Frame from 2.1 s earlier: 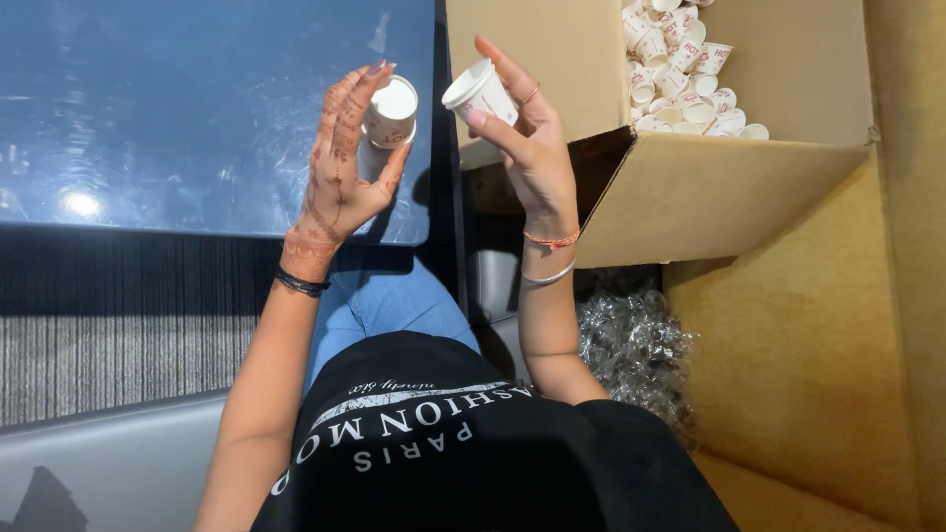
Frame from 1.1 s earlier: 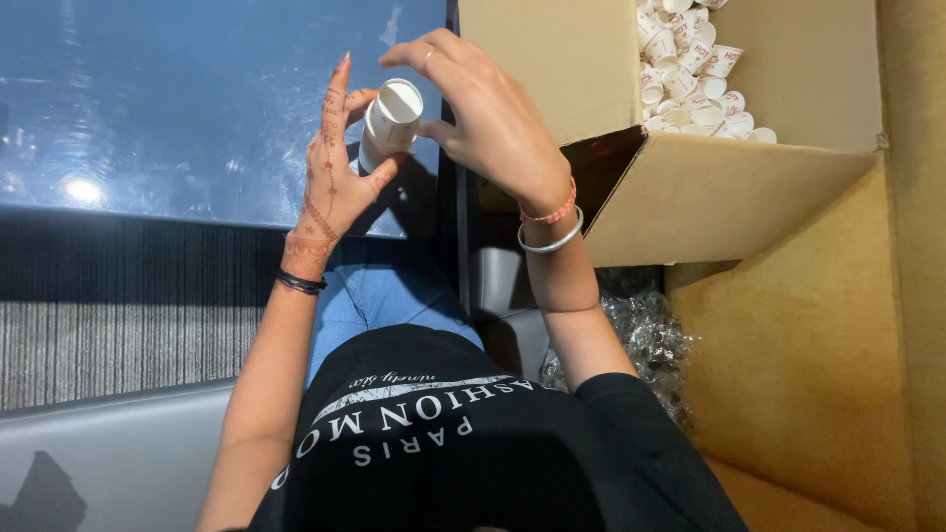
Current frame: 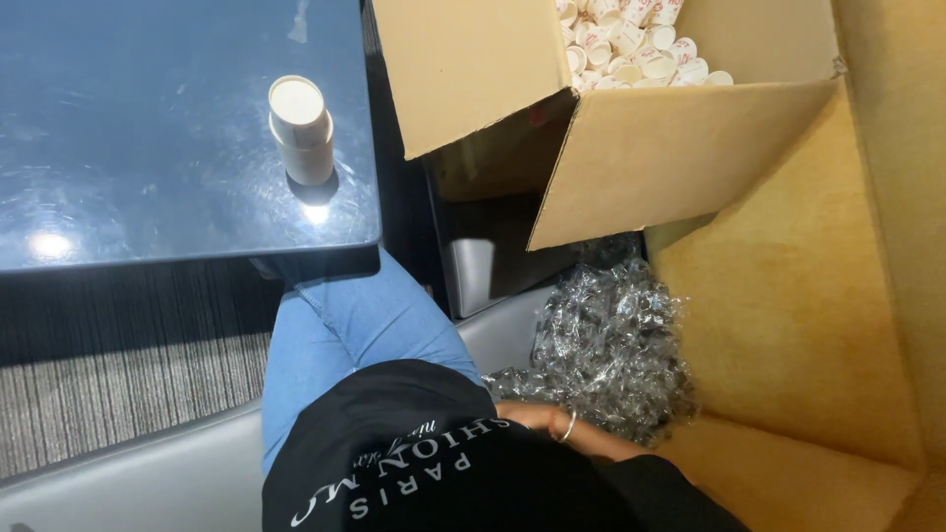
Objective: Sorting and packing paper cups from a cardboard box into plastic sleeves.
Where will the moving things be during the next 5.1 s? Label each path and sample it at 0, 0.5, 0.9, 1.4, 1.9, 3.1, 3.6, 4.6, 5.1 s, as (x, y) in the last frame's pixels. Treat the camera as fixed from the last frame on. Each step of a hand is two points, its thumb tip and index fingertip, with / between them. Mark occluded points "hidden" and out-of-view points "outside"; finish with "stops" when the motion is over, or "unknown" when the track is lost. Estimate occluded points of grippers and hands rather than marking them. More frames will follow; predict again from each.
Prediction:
tall stack of white paper cups: (305, 139) (305, 139) (305, 139) (305, 139) (305, 139) (305, 139) (305, 139) (322, 126) (313, 134)
clear plastic sleeve: hidden hidden hidden (627, 277) (544, 346) (378, 32) (373, 71) (323, 127) (314, 134)
right hand: (498, 435)/(507, 431) (484, 408)/(482, 402) (543, 376)/(551, 378) (607, 290)/(615, 291) (610, 323)/(609, 315) (385, 48)/(383, 24) (371, 99)/(368, 84) (335, 173)/(334, 117) (329, 168)/(332, 119)

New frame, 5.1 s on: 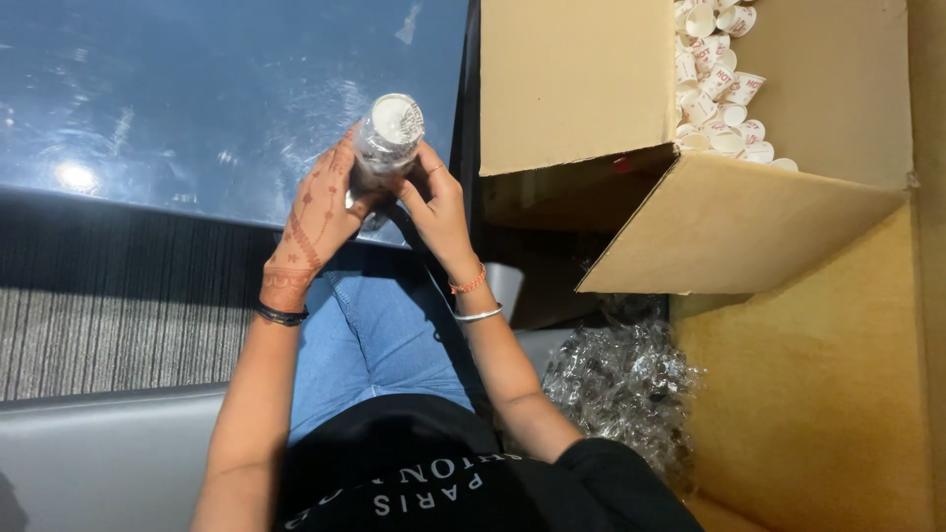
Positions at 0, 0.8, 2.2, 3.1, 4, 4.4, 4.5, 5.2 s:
tall stack of white paper cups: (386, 145) (382, 153) (381, 127) (368, 123) (387, 133) (381, 131) (343, 120) outside
clear plastic sleeve: (386, 145) (379, 153) (384, 136) (369, 123) (389, 133) (380, 127) (342, 115) outside
left hand: (375, 196)/(359, 123) (430, 236)/(369, 164) (406, 228)/(409, 212) (393, 197)/(408, 151) (399, 204)/(400, 173) (402, 206)/(357, 141) (375, 195)/(327, 135) (5, 113)/outside
right hand: (392, 178)/(405, 135) (435, 213)/(432, 174) (407, 232)/(412, 195) (419, 198)/(418, 189) (416, 195)/(418, 172) (398, 190)/(416, 174) (382, 187)/(398, 157) (373, 195)/(372, 185)

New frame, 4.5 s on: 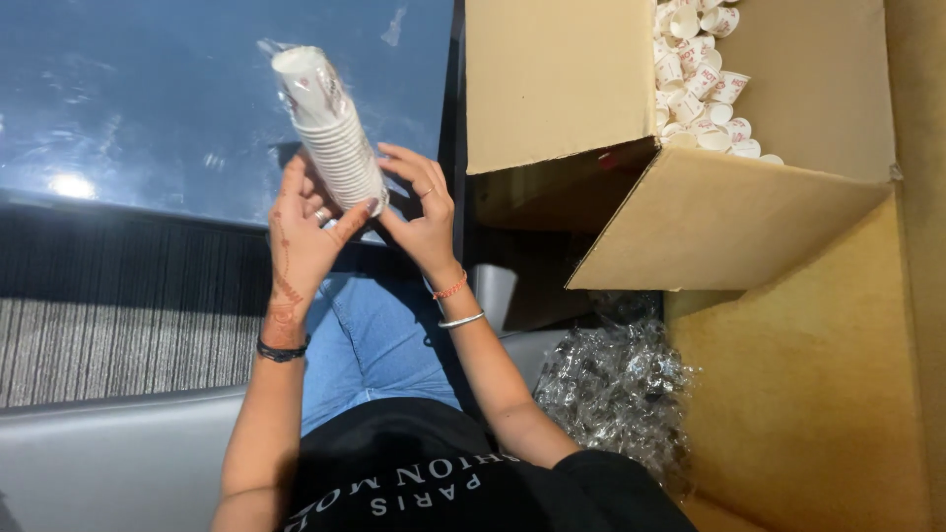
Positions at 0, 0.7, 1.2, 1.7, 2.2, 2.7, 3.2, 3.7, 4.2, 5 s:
tall stack of white paper cups: (331, 133) outside outside outside hidden hidden hidden hidden hidden hidden
clear plastic sleeve: (330, 129) outside outside outside hidden hidden hidden hidden hidden hidden
left hand: (366, 206)/(317, 146) outside outside (154, 169)/(60, 146) (476, 223)/(484, 212) (496, 211)/(507, 200) (505, 203)/(504, 191) (509, 191)/(507, 174) (511, 189)/(511, 172) (450, 224)/(434, 163)
right hand: (373, 198)/(388, 167) (364, 205)/(363, 195) (370, 205)/(367, 199) (383, 199)/(380, 194) (487, 236)/(491, 223) (761, 160)/(776, 138) unknown

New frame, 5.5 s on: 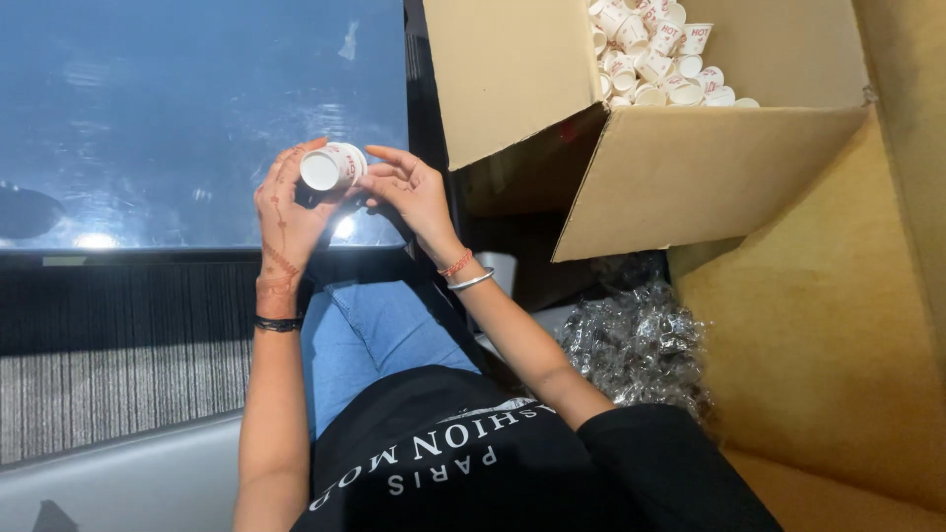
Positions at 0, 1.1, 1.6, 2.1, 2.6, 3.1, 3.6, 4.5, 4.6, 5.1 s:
short stack of white paper cups: (333, 167) (325, 155) (335, 135) (235, 220) (237, 240) (317, 164) (366, 99) (353, 126) (348, 126) (347, 132)
nested white paper cups with red print: hidden hidden hidden hidden hidden hidden hidden (448, 109) (447, 93) (357, 96)
left hand: (356, 186)/(323, 143) (339, 188)/(290, 121) (339, 172)/(311, 131) (241, 237)/(232, 202) (231, 276)/(238, 246) (322, 202)/(293, 142) (345, 150)/(318, 122) (382, 119)/(334, 75) (378, 125)/(334, 84) (372, 140)/(329, 86)
right hand: (368, 178)/(365, 157) (674, 77)/(674, 62) unknown

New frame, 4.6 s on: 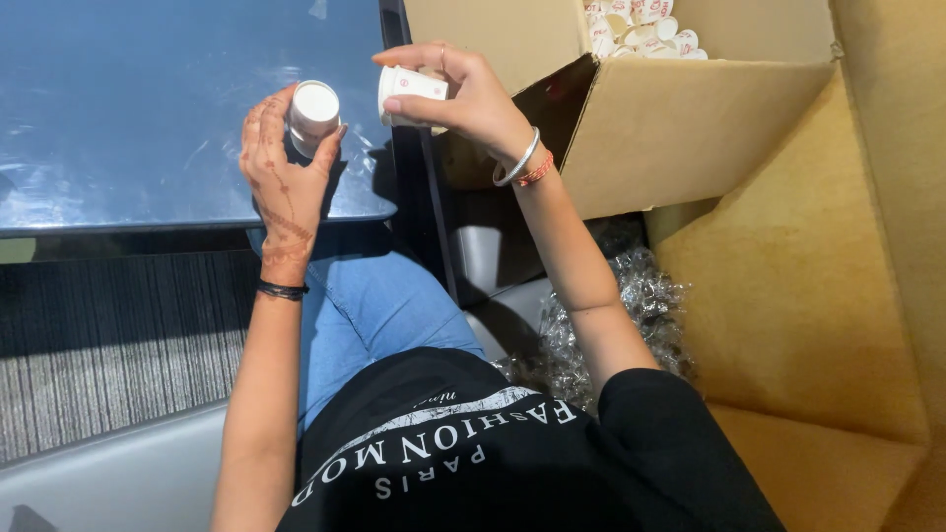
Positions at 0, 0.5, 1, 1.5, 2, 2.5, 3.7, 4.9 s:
short stack of white paper cups: (313, 133) (313, 139) (310, 132) (317, 115) (305, 113) (305, 101) (323, 75) (320, 61)
nested white paper cups with red print: (412, 98) (320, 103) (309, 103) hidden hidden hidden hidden hidden
left hand: (344, 131)/(295, 91) (340, 146)/(292, 92) (339, 149)/(269, 82) (351, 145)/(301, 95) (330, 144)/(281, 106) (328, 131)/(279, 100) (328, 112)/(287, 35) (307, 102)/(290, 87)
right hand: (392, 110)/(382, 66) (330, 122)/(301, 72) (303, 117)/(275, 66) (395, 133)/(383, 106) unknown

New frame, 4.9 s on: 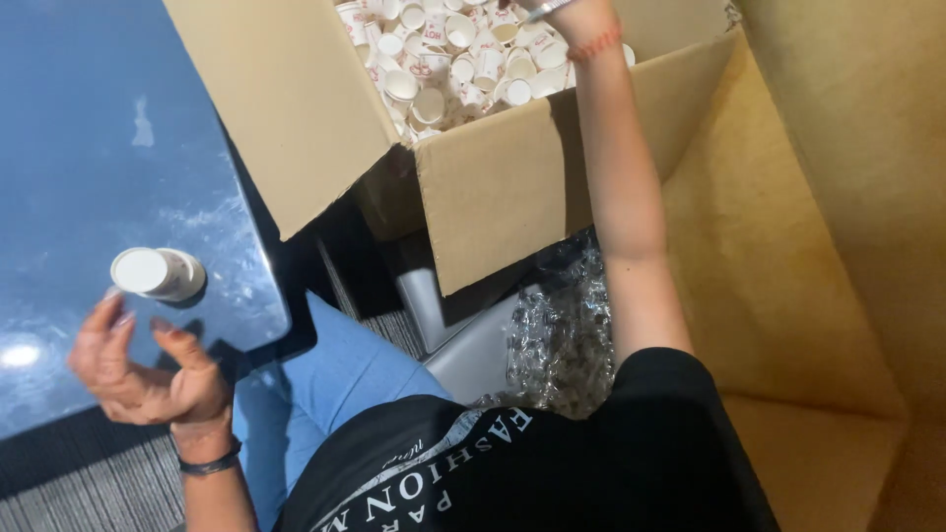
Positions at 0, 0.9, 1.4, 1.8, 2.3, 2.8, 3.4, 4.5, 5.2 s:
short stack of white paper cups: (160, 273) (182, 294) (190, 303) (206, 287) (220, 295) (224, 278) (138, 243) stops
white paper cup with red print: hidden (101, 355) (155, 320) (165, 307) hidden hidden hidden hidden hidden
white paper cup with red print: hidden (325, 314) (287, 315) (243, 306) (158, 316) (174, 304) hidden hidden hidden
large open cardboard box: (466, 96) (466, 96) (466, 96) (466, 96) (466, 96) (466, 96) (466, 96) (485, 68) (475, 76)
left hand: (157, 321)/(134, 316) (157, 349)/(69, 336) (198, 314)/(135, 308) (213, 318)/(138, 304) (210, 318)/(138, 294) (224, 319)/(139, 300) (142, 385)/(50, 341) (437, 118)/(428, 105) (443, 127)/(440, 118)

